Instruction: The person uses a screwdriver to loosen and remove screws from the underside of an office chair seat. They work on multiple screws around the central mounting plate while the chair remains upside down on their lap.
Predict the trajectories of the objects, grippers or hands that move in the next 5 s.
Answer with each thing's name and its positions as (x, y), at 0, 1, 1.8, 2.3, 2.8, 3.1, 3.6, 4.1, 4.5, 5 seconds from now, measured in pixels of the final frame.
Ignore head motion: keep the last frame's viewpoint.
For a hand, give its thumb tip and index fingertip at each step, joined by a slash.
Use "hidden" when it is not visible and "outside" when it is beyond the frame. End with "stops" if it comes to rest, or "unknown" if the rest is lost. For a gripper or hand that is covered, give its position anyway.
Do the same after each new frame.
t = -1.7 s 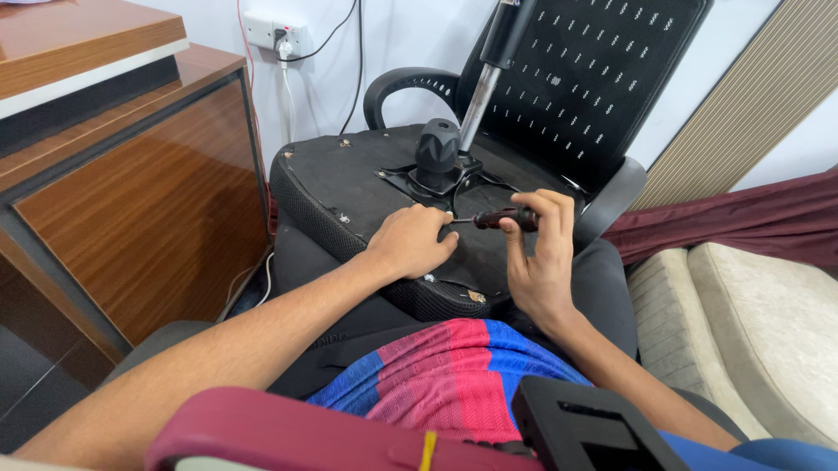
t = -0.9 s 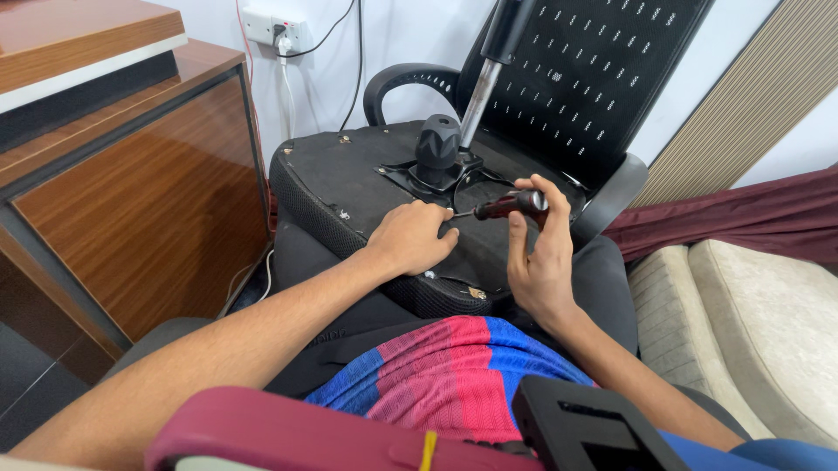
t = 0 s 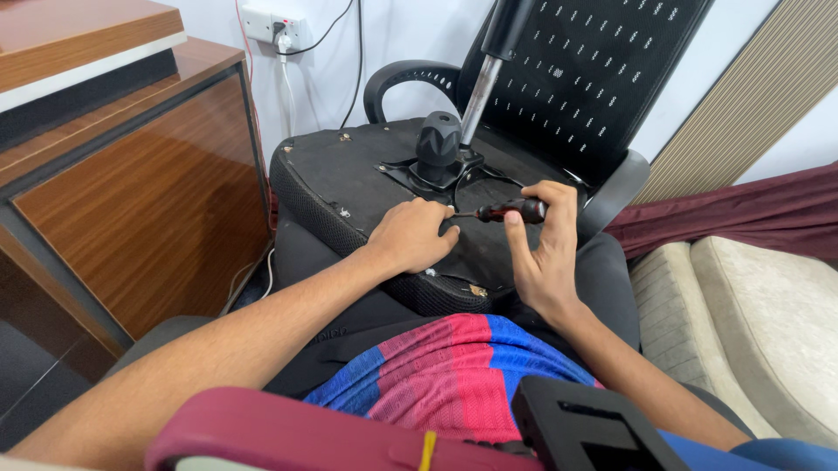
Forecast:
screwdriver with dark red handle: (501, 212) (505, 204) (511, 205) (586, 248) (584, 271) (594, 279) (579, 281) (581, 270) (594, 261) (607, 274)
black mesh-back chair frame with armrests: (566, 90) (566, 90) (566, 90) (566, 90) (566, 90) (566, 90) (566, 90) (566, 90) (583, 98) (588, 104)
left hand: (455, 233)/(448, 214) (455, 232)/(448, 213) (455, 233)/(449, 213) (459, 240)/(462, 218) (506, 322)/(523, 260) (502, 319)/(526, 249) (440, 313)/(490, 249) (414, 301)/(474, 241) (452, 277)/(481, 232) (448, 281)/(474, 234)
right hand: (514, 211)/(529, 190) (511, 213)/(540, 174) (519, 206)/(547, 177) (605, 192)/(628, 193) (558, 211)/(557, 213) (548, 217)/(559, 212) (525, 220)/(539, 207) (546, 201)/(554, 198) (587, 201)/(595, 217) (592, 208)/(595, 230)

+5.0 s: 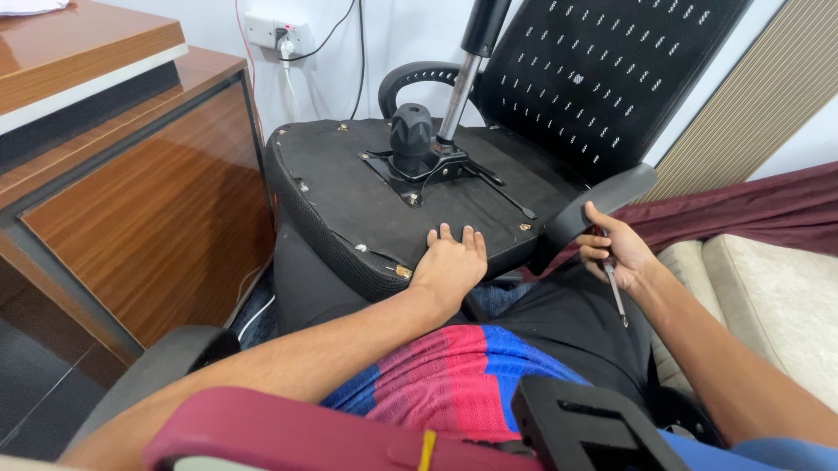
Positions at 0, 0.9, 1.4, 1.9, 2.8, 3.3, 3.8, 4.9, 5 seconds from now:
screwdriver with dark red handle: (609, 268) (653, 336) (649, 335) (667, 234) (645, 213) (638, 212) (620, 198) (632, 211) (632, 210)
black office chair seat with mounting plate and gas cylinder: (416, 200) (446, 210) (443, 208) (446, 206) (438, 211) (445, 207) stops
black mesh-back chair frame with armrests: (584, 98) (661, 116) (642, 114) stops
left hand: (449, 279)/(473, 232) (453, 306)/(492, 262) (488, 315)/(481, 274) (529, 313)/(550, 248) (537, 302)/(542, 267) (535, 300)/(552, 260) (544, 279)/(552, 258) (546, 275)/(560, 244) (552, 278)/(560, 243)
right hand: (593, 202)/(596, 224) (641, 246)/(644, 279) (664, 281)/(646, 286) (730, 197)/(743, 196) (686, 180)/(702, 173) (671, 183)/(686, 174) (638, 178)/(683, 144) (666, 177)/(674, 165) (670, 175)/(682, 155)

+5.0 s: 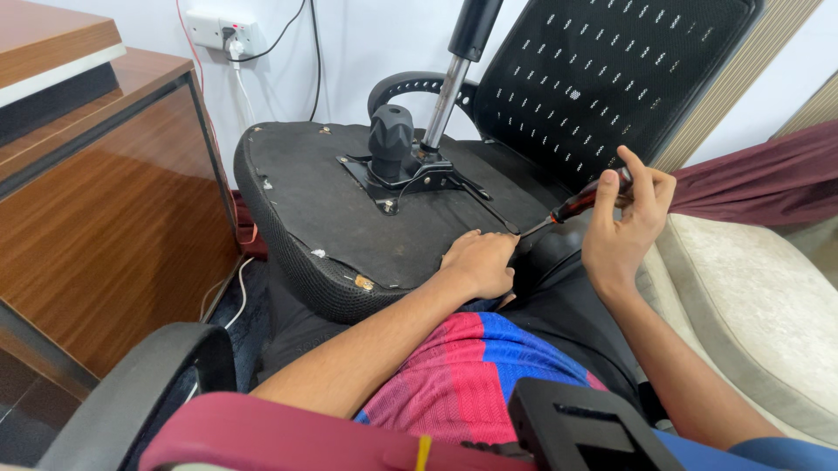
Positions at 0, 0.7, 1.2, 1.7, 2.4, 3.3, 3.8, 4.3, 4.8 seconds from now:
screwdriver with dark red handle: (577, 204) (580, 209) (578, 211) (584, 205) (593, 206) (596, 216) (591, 214) stops
left hand: (508, 274)/(514, 240) (516, 277)/(514, 247) (506, 291)/(511, 245) (496, 288)/(511, 232) (489, 283)/(517, 233) (511, 287)/(517, 251) (507, 281)/(520, 237) stops
right hand: (609, 169)/(619, 150) (623, 172)/(621, 155) (630, 178)/(613, 171) (616, 176)/(641, 158) (628, 176)/(640, 155) (643, 192)/(633, 172) (632, 179)/(634, 160) (639, 186)/(625, 179) (630, 191)/(635, 169)

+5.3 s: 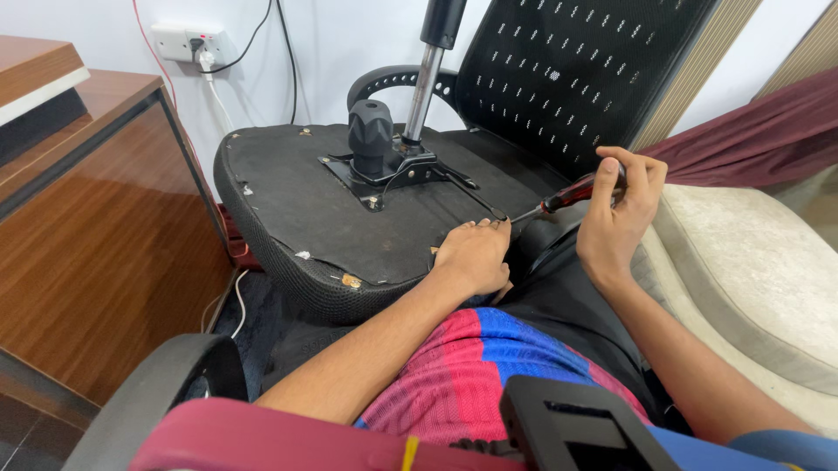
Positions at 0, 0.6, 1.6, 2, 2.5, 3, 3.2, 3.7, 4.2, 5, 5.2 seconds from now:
right hand: (608, 158)/(600, 153) (602, 169)/(599, 148) (583, 169)/(611, 140) (575, 170)/(607, 142) (576, 172)/(608, 150) (579, 170)/(609, 148) (573, 174)/(605, 149) (585, 168)/(614, 136) (573, 172)/(606, 143) (593, 167)/(614, 149) (592, 170)/(611, 152)

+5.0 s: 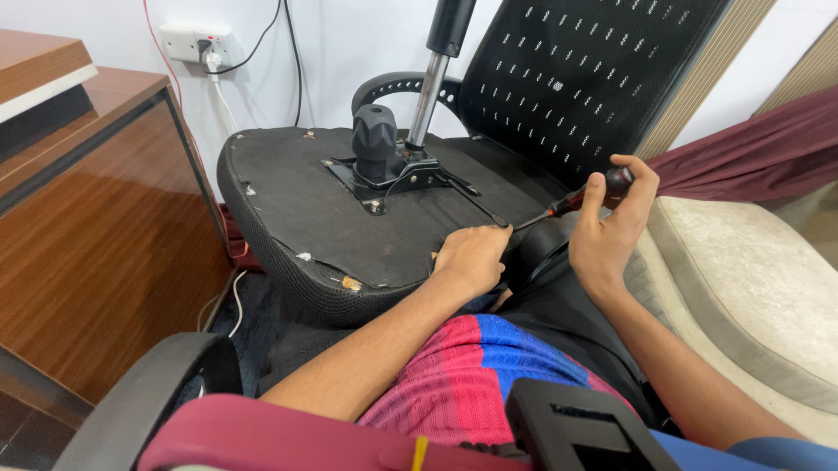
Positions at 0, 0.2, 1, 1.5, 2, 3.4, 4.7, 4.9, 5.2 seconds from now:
left hand: (500, 266)/(507, 228) (500, 267)/(499, 239) (503, 238)/(501, 232) stops

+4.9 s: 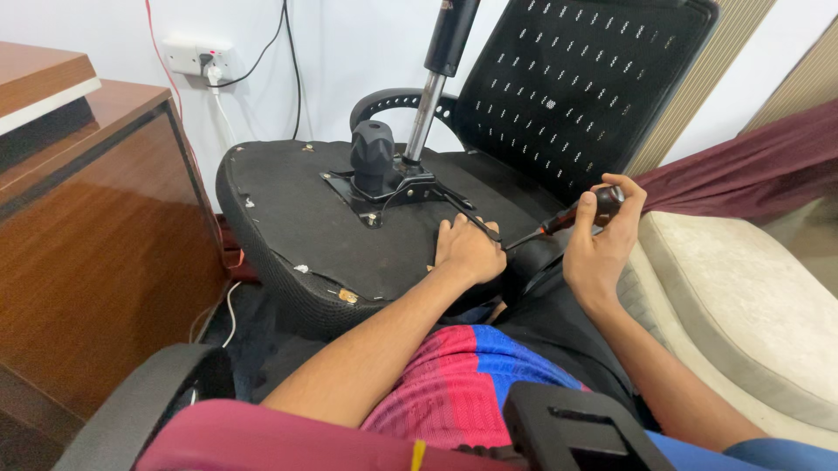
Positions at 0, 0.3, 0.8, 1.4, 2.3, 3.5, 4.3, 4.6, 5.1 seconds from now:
screwdriver with dark red handle: (564, 220) (564, 220) (565, 220) (564, 221) (539, 228) (504, 242) (524, 218) (549, 208) (553, 215)
right hand: (589, 193)/(606, 178) (589, 194)/(608, 177) (589, 193)/(607, 176) (589, 195)/(605, 178) (521, 221)/(557, 216) (507, 254)/(502, 231) (537, 214)/(539, 209) (587, 191)/(585, 189) (594, 192)/(586, 190)

